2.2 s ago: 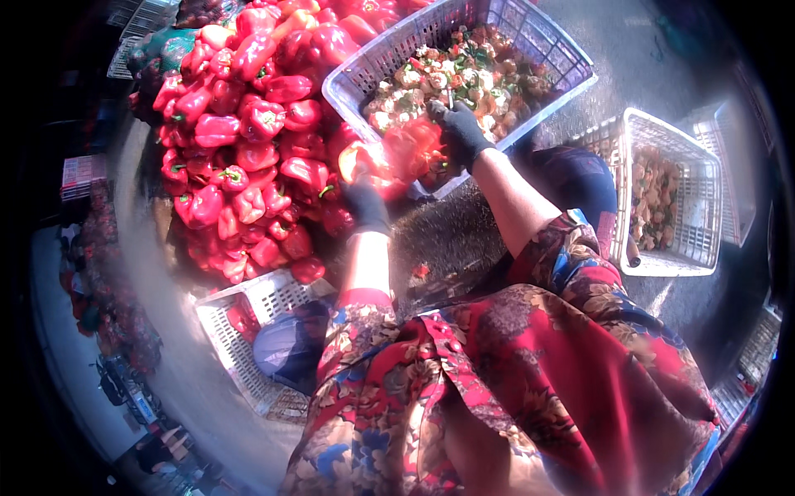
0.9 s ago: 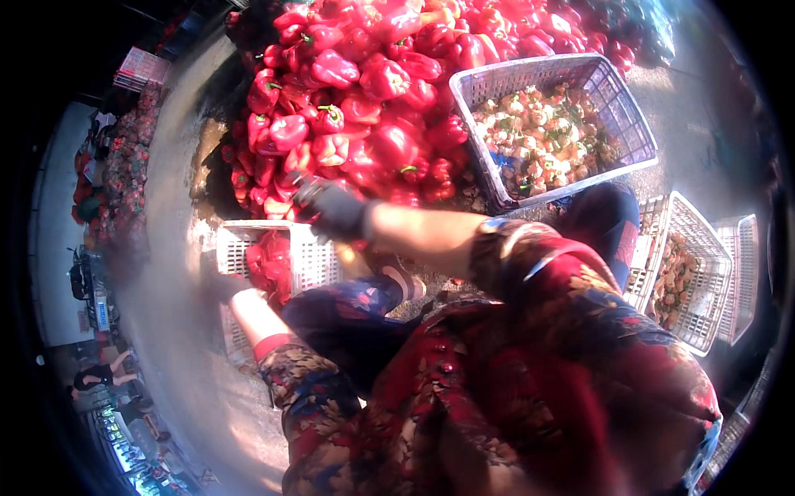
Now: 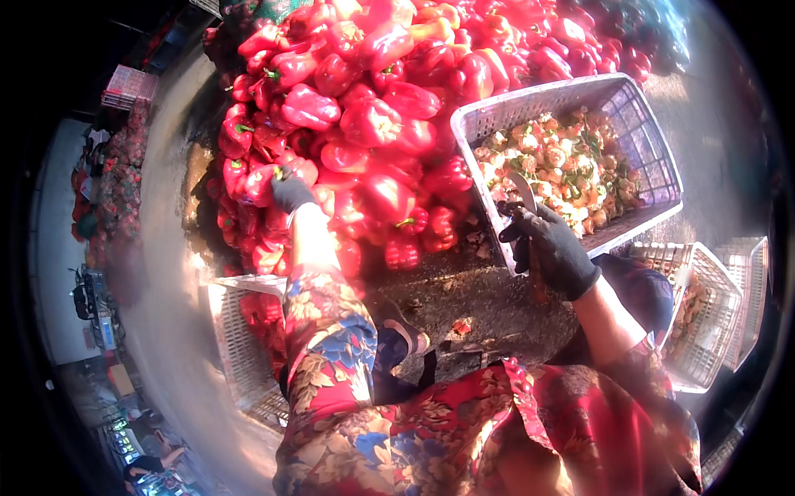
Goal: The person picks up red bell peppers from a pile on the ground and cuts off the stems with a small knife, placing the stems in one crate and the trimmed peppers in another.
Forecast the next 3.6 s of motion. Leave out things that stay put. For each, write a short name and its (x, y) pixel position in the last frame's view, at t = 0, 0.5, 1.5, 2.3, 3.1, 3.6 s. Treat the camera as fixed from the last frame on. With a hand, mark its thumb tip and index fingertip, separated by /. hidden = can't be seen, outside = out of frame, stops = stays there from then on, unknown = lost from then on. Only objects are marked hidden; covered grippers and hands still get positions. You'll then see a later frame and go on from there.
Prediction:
small knife: (524, 198) (525, 186) hidden hidden (537, 255) (550, 190)
red bell pepper: (297, 172) (491, 183) (467, 203) (500, 203) (505, 211) (480, 206)
left hand: (285, 162)/(285, 166) (471, 199)/(475, 184) (451, 187)/(462, 182) (509, 196)/(503, 200) (490, 216)/(528, 216) (470, 188)/(496, 195)
right hand: (519, 217)/(504, 212) (520, 185)/(496, 180) (492, 249)/(488, 244) (506, 220)/(505, 201) (527, 203)/(507, 201) (545, 194)/(536, 183)

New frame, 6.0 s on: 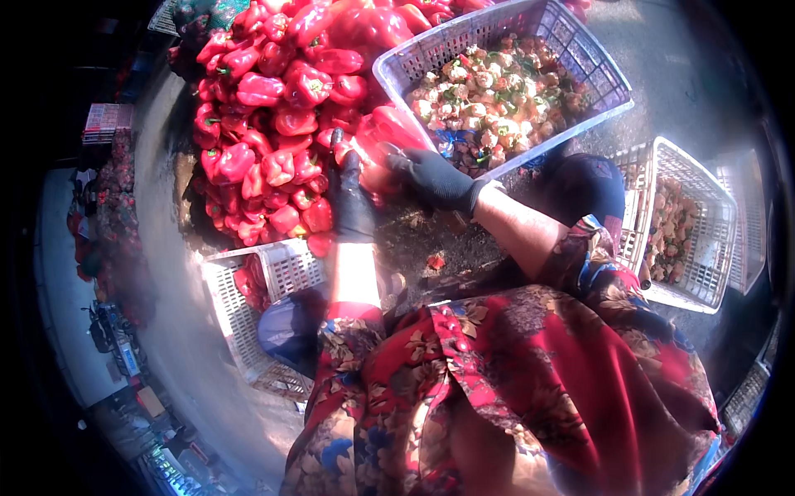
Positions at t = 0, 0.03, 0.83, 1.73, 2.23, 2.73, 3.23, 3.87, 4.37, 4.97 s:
small knife: (397, 154) (397, 156) (437, 113) (457, 142) (464, 135) (428, 134) (405, 127) (432, 110) (472, 171) (456, 167)
red bell pepper: (370, 161) (370, 161) (295, 171) hidden hidden hidden hidden hidden hidden hidden
red bell pepper: (319, 244) (319, 244) (319, 244) (319, 244) (323, 242) (327, 200) (384, 133) (389, 136) (438, 140) (421, 137)
left hand: (354, 156)/(347, 136) (353, 155)/(345, 134) (275, 182)/(268, 168) (333, 229)/(321, 231) (337, 225)/(323, 229) (324, 199)/(310, 197) (386, 141)/(356, 121) (372, 125)/(373, 125) (414, 144)/(408, 120) (396, 126)/(407, 121)
right hand: (390, 161)/(394, 173) (389, 164)/(394, 183) (430, 120)/(426, 135) (460, 172)/(456, 158) (464, 172)/(461, 160) (423, 139)/(431, 137) (409, 147)/(405, 143) (421, 132)/(426, 106) (425, 137)/(421, 119) (438, 130)/(424, 116)

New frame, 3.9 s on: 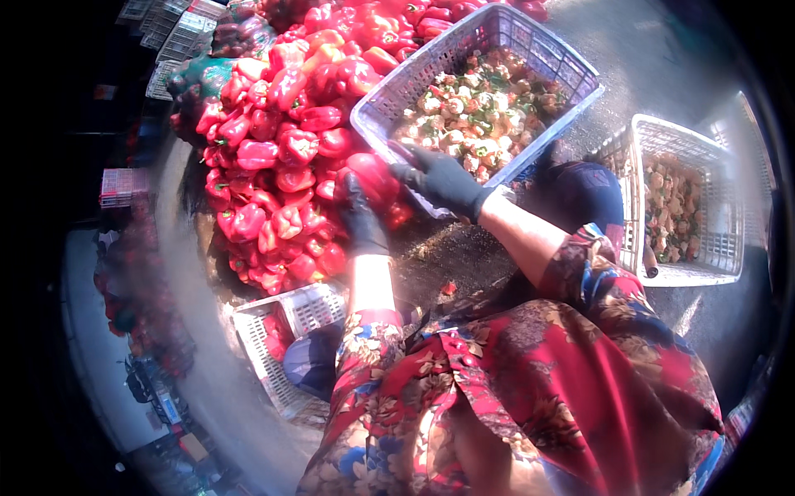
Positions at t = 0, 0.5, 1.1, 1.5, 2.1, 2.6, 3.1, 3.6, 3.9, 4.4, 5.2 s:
small knife: (402, 151) (447, 200) (435, 198) (407, 179) (399, 194) (440, 235) (405, 195) (401, 207) (417, 190) (436, 131) (431, 118)
red bell pepper: (369, 182) (400, 183) (393, 179) (377, 172) (383, 187) (395, 187) (385, 186) (385, 194) (396, 177) (388, 185) (401, 146)
left hand: (356, 174)/(361, 171) (389, 187)/(384, 165) (378, 170)/(389, 163) (355, 173)/(389, 161) (400, 197)/(408, 185) (375, 191)/(373, 177) (363, 191)/(359, 183) (367, 197)/(364, 191) (371, 183)/(390, 182) (377, 172)/(398, 163) (384, 148)/(380, 129)
right hand: (394, 174)/(399, 148) (395, 179)/(395, 162) (409, 169)/(401, 157) (395, 197)/(392, 175) (396, 206)/(390, 189) (394, 186)/(382, 195) (398, 200)/(402, 196) (402, 218)/(404, 213) (405, 210)/(395, 199) (426, 136)/(433, 139) (421, 142)/(420, 127)

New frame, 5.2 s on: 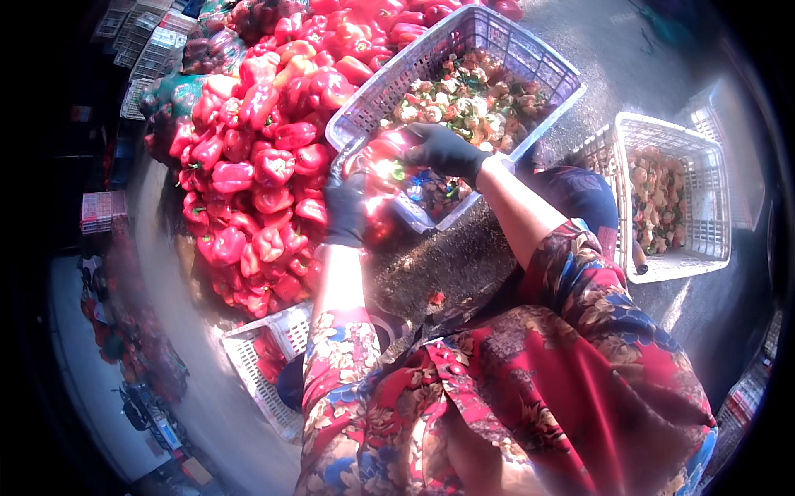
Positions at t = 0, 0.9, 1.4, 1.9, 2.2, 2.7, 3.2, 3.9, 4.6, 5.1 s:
small knife: (407, 131) (408, 185) (277, 263) (395, 138) (408, 143) (415, 256) (416, 283) (416, 313) (312, 137) hidden
red bell pepper: (379, 165) (360, 194) (234, 347) hidden hidden hidden hidden hidden hidden hidden
red bell pepper: (273, 165) (273, 165) (273, 165) (273, 165) (273, 165) (273, 165) (273, 165) (273, 165) (302, 153) (286, 159)
small low stool: hidden hidden hidden hidden hidden hidden (455, 316) (440, 298) hidden hidden
left hand: (360, 167)/(355, 146) (328, 189)/(333, 178) (232, 347)/(238, 347) (386, 207)/(411, 198) (338, 237)/(347, 232) (252, 249)/(260, 235) (250, 245)/(237, 238) (238, 220)/(242, 212) (289, 186)/(302, 173) (278, 178)/(281, 160)
right hand: (398, 158)/(396, 141) (375, 177)/(368, 181) (275, 274)/(273, 268) (373, 160)/(366, 162) (395, 173)/(386, 169) (424, 272)/(426, 275) (466, 340)/(463, 345) (450, 317)/(442, 323) (312, 158)/(320, 155) (280, 159)/(286, 145)

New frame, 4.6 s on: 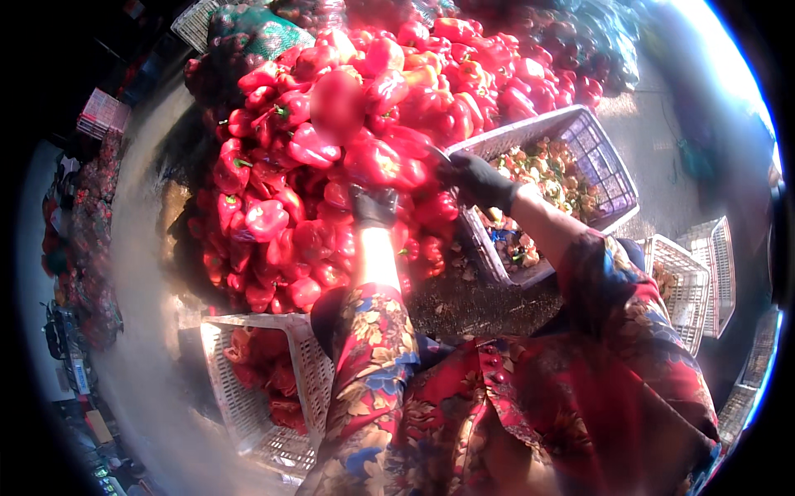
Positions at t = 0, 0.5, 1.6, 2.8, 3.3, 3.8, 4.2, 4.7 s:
small knife: (440, 156) hidden hidden (512, 183) (499, 241) (492, 250) (492, 236) (492, 220)
red bell pepper: (376, 161) (367, 160) (450, 180) (484, 203) (489, 199) (491, 191) (494, 186) (481, 195)
left hand: (347, 189)/(361, 182) (351, 177)/(358, 159) (444, 170)/(419, 162) (452, 209)/(458, 191) (490, 204)/(485, 193) (462, 187)/(500, 183) (464, 193)/(474, 191) (434, 193)/(450, 194)
right hand: (435, 177)/(434, 177) (366, 158)/(372, 146) (465, 226)/(465, 228) (495, 200)/(488, 173) (502, 196)/(498, 176) (489, 201)/(474, 195) (484, 208)/(484, 197) (490, 217)/(490, 200)

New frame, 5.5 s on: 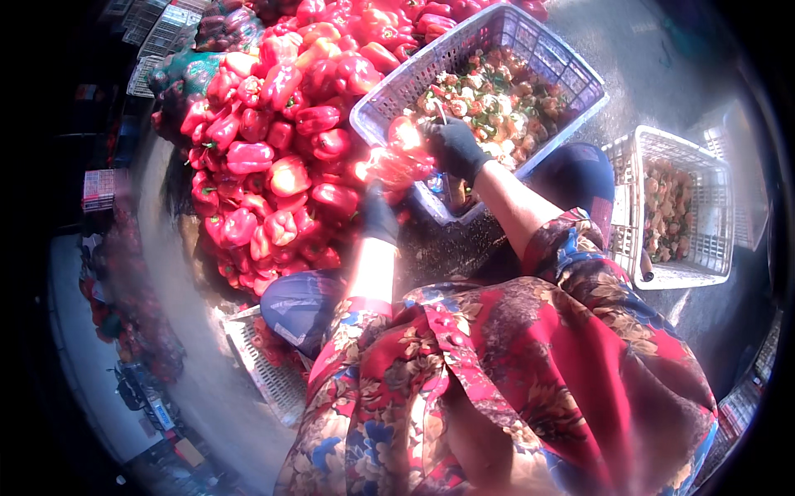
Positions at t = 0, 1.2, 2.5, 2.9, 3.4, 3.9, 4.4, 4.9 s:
small knife: (442, 118) (204, 338) (343, 189) (337, 165) (375, 143) (391, 137) (409, 130) (430, 123)
red bell pepper: (395, 159) (226, 368) hidden hidden hidden hidden hidden hidden
red bell pepper: (335, 198) (335, 198) (337, 197) (334, 189) (376, 170) (399, 154) (402, 164) (392, 167)
left hand: (374, 171)/(388, 169) (204, 356)/(208, 346) (328, 197)/(337, 194) (346, 197)/(324, 187) (379, 157)/(376, 151) (399, 140)/(403, 138) (382, 146)/(387, 151) (382, 160)/(389, 164)
right hand: (426, 128)/(427, 134) (210, 354)/(213, 337) (347, 209)/(343, 197) (337, 175)/(348, 185) (379, 170)/(380, 171) (410, 163)/(408, 166) (422, 201)/(420, 201) (425, 143)/(428, 143)

